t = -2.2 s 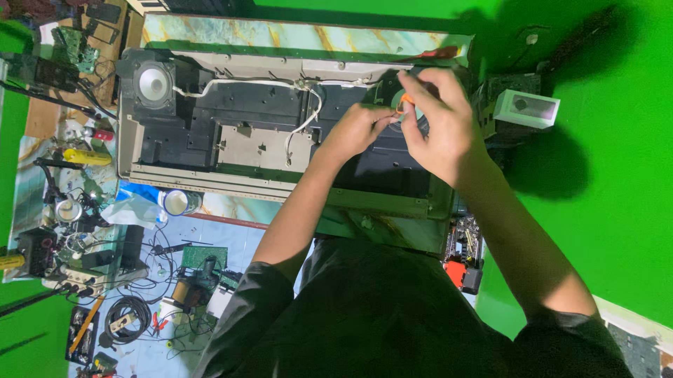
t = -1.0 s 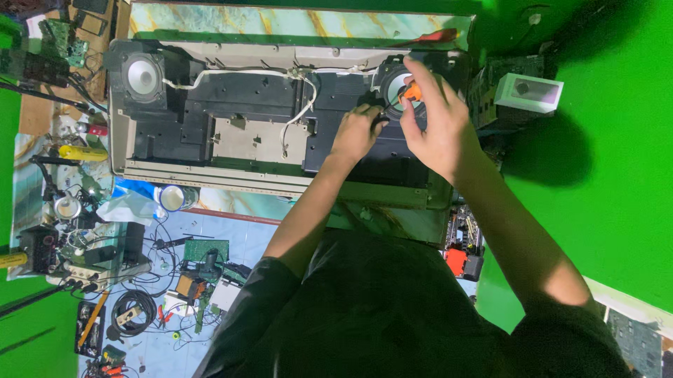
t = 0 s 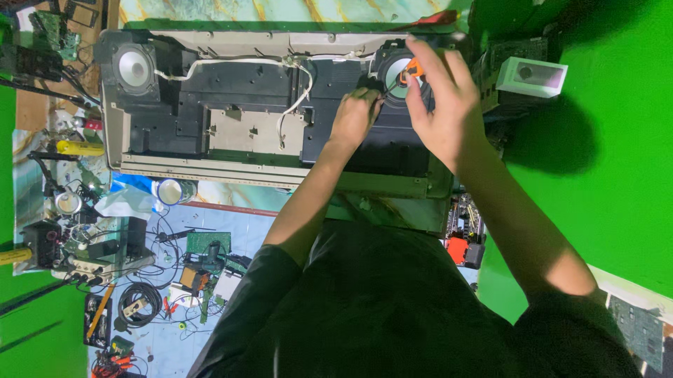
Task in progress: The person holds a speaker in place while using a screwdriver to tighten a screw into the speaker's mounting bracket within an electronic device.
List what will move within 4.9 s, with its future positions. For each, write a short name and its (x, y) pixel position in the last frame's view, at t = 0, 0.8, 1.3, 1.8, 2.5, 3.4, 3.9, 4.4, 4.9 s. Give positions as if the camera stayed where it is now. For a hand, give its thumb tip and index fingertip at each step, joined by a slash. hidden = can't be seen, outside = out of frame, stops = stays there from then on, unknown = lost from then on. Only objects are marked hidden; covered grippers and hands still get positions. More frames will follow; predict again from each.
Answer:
orange and black screwdriver: (411, 70) (425, 68) (488, 80) (521, 99) (444, 164) (383, 222) (372, 222) (361, 216) (410, 194)
left hand: (380, 102)/(378, 97) (377, 103)/(377, 95) (380, 120)/(377, 114) (367, 130)/(371, 119) (303, 162)/(310, 152) (291, 201)/(292, 198) (292, 199)/(290, 195) (281, 206)/(286, 200) (315, 180)/(319, 176)
right hand: (413, 82)/(414, 46) (427, 73)/(434, 39) (501, 82)/(538, 42) (544, 107)/(582, 75) (462, 178)/(487, 158) (393, 225)/(405, 219) (382, 226)/(397, 217) (370, 217)/(387, 211) (425, 195)/(423, 192)

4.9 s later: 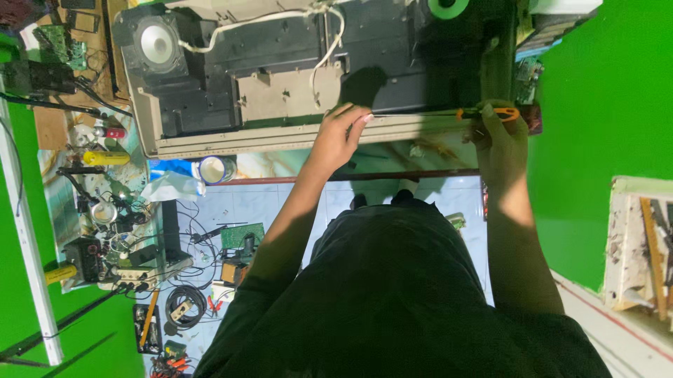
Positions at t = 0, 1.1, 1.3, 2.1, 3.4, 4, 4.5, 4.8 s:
orange and black screwdriver: (471, 112) (537, 35) (536, 36) (541, 65) (412, 226) (406, 228) (428, 195) (465, 153)
small metal bracket: hidden hidden hidden (389, 56) (305, 181) hidden hidden hidden
left hand: (366, 117)/(370, 113) (416, 36)/(409, 29) (407, 33)/(401, 35) (383, 57)/(382, 54) (312, 176)/(311, 174) (306, 201)/(306, 190) (324, 171)/(327, 165) (345, 129)/(348, 122)
right hand: (490, 108)/(486, 106) (524, 35)/(531, 29) (523, 36)/(530, 29) (537, 62)/(546, 62) (410, 222)/(408, 223) (402, 224)/(401, 224) (437, 195)/(442, 189) (469, 155)/(493, 143)

